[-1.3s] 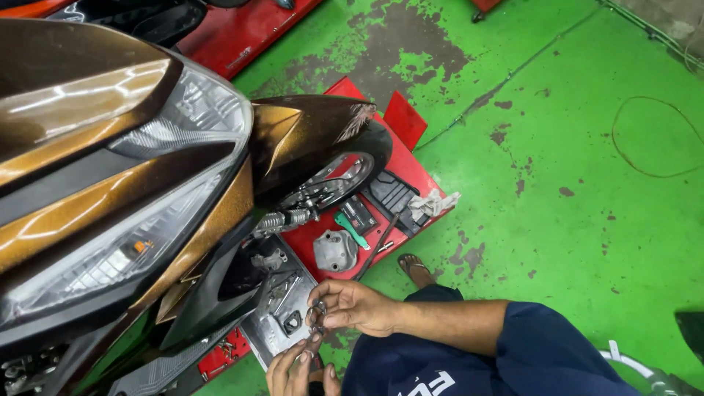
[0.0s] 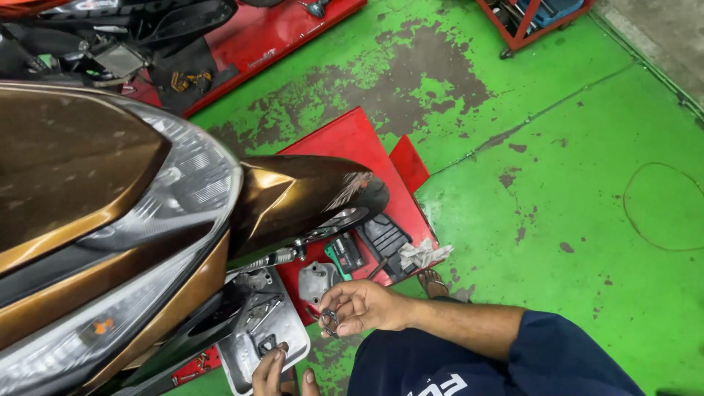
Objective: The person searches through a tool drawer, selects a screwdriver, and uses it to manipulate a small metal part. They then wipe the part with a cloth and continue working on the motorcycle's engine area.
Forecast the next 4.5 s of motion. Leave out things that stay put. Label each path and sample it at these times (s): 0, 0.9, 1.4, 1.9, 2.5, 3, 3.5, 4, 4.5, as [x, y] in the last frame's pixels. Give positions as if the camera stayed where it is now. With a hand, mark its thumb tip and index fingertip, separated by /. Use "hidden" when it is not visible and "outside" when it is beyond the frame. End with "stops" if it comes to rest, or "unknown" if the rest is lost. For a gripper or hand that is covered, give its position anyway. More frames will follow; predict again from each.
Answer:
small metal ring flange: [329, 321] [344, 279] [336, 292] [354, 287] [359, 290] [306, 342] outside outside outside
left hand: [308, 369]/[280, 351] [326, 340]/[300, 326] [328, 355]/[304, 333] [347, 347]/[324, 322] [354, 352]/[327, 321] outside outside outside outside
right hand: [341, 334]/[321, 309] [359, 291]/[338, 268] [352, 300]/[330, 278] [370, 292]/[348, 270] [374, 294]/[353, 272] [316, 344]/[294, 327] outside outside outside

